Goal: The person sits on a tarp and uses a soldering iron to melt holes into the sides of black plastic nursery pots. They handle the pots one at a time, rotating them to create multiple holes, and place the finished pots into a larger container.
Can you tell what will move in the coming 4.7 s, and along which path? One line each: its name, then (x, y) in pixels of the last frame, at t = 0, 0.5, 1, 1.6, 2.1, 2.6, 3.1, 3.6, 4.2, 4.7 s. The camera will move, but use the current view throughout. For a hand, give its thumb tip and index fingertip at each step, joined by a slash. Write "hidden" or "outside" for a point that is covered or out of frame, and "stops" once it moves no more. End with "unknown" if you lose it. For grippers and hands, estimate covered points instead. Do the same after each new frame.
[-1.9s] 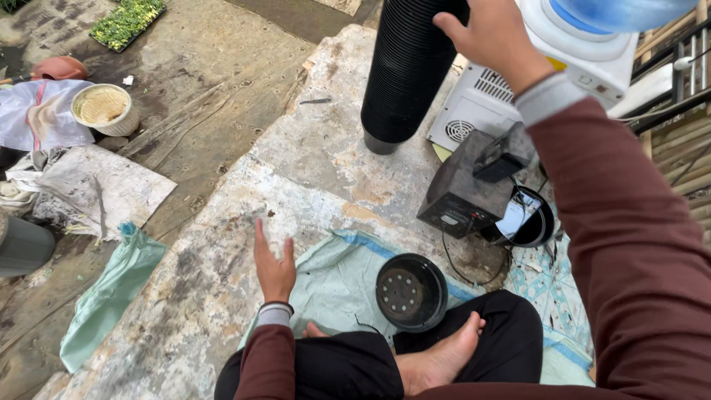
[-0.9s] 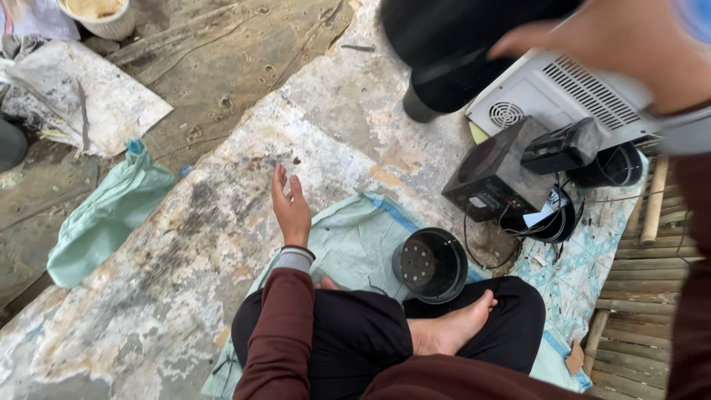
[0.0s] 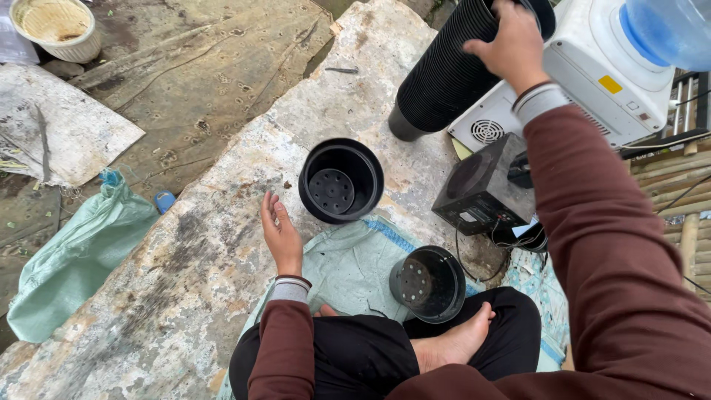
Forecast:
taller stack of black nursery pots: (494, 24) (494, 25) (507, 11) (345, 157) (343, 152) (348, 155) (342, 175) stops
black plastic nursery pot: (429, 284) (429, 284) (429, 284) (429, 284) (429, 284) (429, 284) (429, 284) (417, 231) (362, 162) (372, 134)
left hand: (276, 196)/(266, 182) (262, 197)/(258, 180) (273, 192)/(278, 178) (283, 196)/(292, 184) (281, 195)/(290, 184) (282, 194)/(289, 180) (413, 323)/(421, 297) (428, 293)/(444, 281) (418, 208)/(406, 197) (416, 185)/(400, 178)
right hand: (462, 44)/outside (459, 64)/(486, 4) (530, 35)/outside (360, 217)/(354, 197) (355, 198)/(356, 192) (360, 216)/(361, 193) (505, 266)/(509, 254) (502, 313)/(509, 300) (511, 312)/(515, 300) (523, 313)/(524, 302)

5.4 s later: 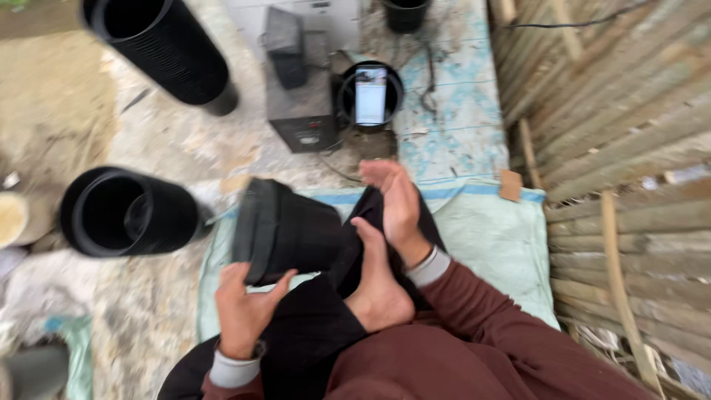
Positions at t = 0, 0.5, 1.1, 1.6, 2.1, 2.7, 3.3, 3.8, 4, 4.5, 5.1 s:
black plastic nursery pot: (286, 231) (272, 224) (293, 235) (297, 246) (293, 250) (286, 249) (290, 249) stops
white soldering iron with red end: hidden hidden (628, 23) (405, 166) (331, 190) (327, 193) (325, 193) (326, 193) (325, 193) (328, 192) (342, 193)
left hand: (289, 273)/(260, 267) (290, 256)/(273, 254) (296, 260)/(277, 249) (285, 254)/(266, 233) (286, 251)/(266, 223) (273, 249)/(254, 225) (277, 252)/(257, 226) (278, 251)/(258, 225) (278, 250)/(259, 224) (278, 249)/(260, 224) (279, 249)/(263, 220)
right hand: (407, 174)/(380, 162) outside (644, 11)/(610, 9) (411, 155)/(399, 159) (325, 187)/(320, 185) (318, 187)/(315, 187) (314, 186)/(312, 187) (314, 186)/(312, 187) (315, 186)/(313, 187) (317, 185)/(315, 186) (330, 191)/(328, 190)

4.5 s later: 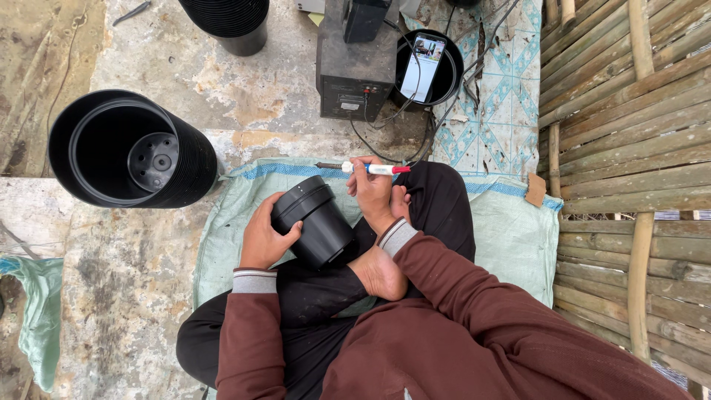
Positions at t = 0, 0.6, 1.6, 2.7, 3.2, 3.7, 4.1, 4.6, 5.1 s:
white soldering iron with red end: (364, 168) (389, 174) (381, 190) (377, 170) (377, 169) (377, 168) (377, 168) (376, 169) (388, 170)
right hand: (354, 158)/(350, 159) (377, 170)/(373, 168) (364, 187)/(362, 188) (364, 166)/(362, 168) (364, 164)/(362, 168) (364, 164)/(362, 168) (364, 164)/(362, 169) (365, 163)/(362, 167) (378, 163)/(374, 165)

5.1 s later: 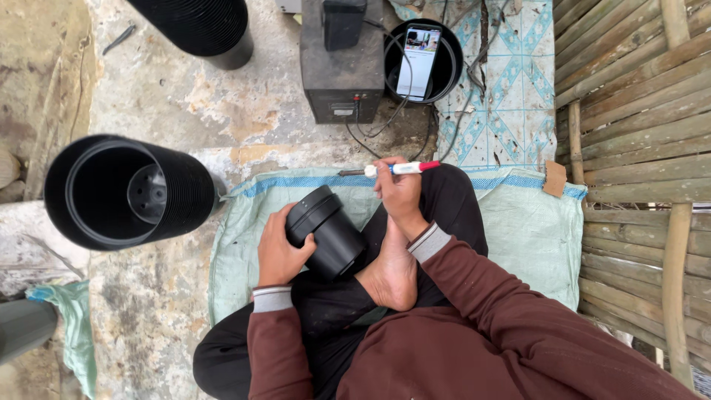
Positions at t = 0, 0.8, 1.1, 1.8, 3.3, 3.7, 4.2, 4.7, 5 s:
black plastic nursery pot: (325, 232) (324, 236) (324, 235) (324, 236) (321, 235) (325, 245) (324, 251) (324, 234) (324, 233)
white soldering iron with red end: (390, 169) (373, 197) (374, 196) (367, 195) (372, 181) (356, 165) (346, 177) (377, 171) (380, 184)
left hand: (311, 237)/(294, 205) (320, 237)/(300, 206) (321, 236)/(301, 205) (320, 237)/(301, 206) (314, 240)/(296, 209) (278, 266)/(265, 213) (324, 263)/(296, 222) (321, 236)/(299, 208) (320, 232)/(299, 205)
right hand: (379, 163)/(375, 165) (354, 194)/(354, 197) (356, 192)/(356, 196) (347, 196)/(349, 200) (348, 180)/(348, 183) (364, 158)/(345, 160) (338, 175)/(334, 176) (360, 170)/(359, 167) (363, 182)/(360, 178)

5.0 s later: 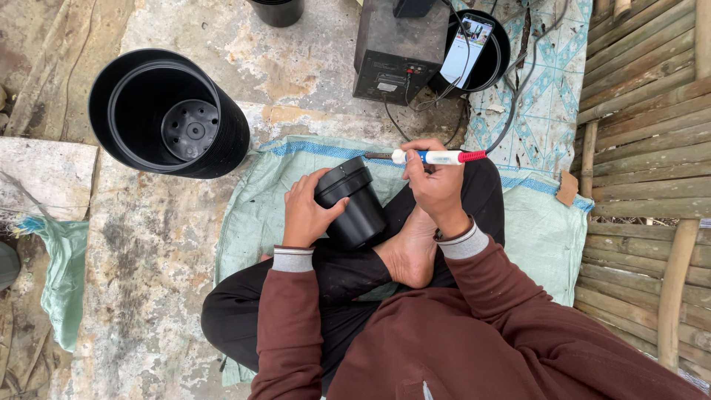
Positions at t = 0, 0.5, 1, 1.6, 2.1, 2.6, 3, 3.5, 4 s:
white soldering iron with red end: (424, 157) (422, 157) (422, 159) (413, 172) (411, 172) (400, 181) (390, 185) (385, 185) (437, 147)
left hand: (346, 201)/(329, 171) (346, 202)/(330, 170) (345, 203)/(330, 170) (345, 206)/(331, 171) (345, 207)/(332, 171) (339, 208)/(327, 172) (338, 209)/(327, 173) (337, 209)/(327, 172) (333, 216)/(323, 179)
right hand: (408, 152)/(405, 149) (406, 152)/(402, 150) (407, 155)/(403, 153) (396, 169)/(394, 169) (394, 170)/(392, 171) (379, 179)/(380, 181) (371, 184)/(372, 183) (365, 187)/(366, 185) (422, 143)/(417, 138)

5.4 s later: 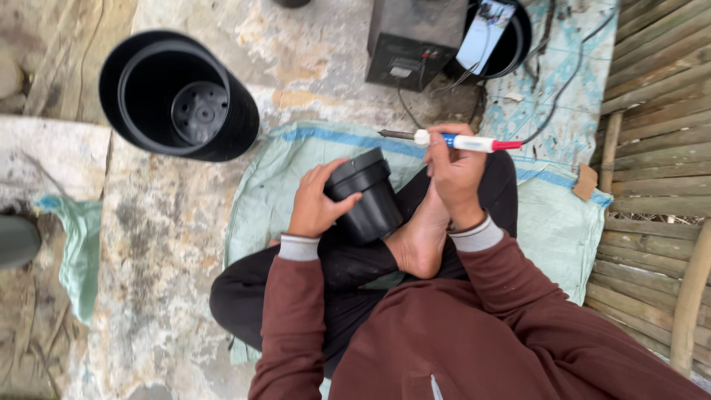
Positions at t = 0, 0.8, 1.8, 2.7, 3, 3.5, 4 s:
white soldering iron with red end: (450, 141) (427, 165) (419, 171) (390, 175) (386, 173) (384, 161) (429, 138)
right hand: (432, 137)/(432, 132) (406, 163)/(405, 162) (400, 167)/(400, 166) (372, 176)/(376, 172) (369, 175)/(373, 171) (370, 166)/(373, 163) (414, 136)/(413, 129)

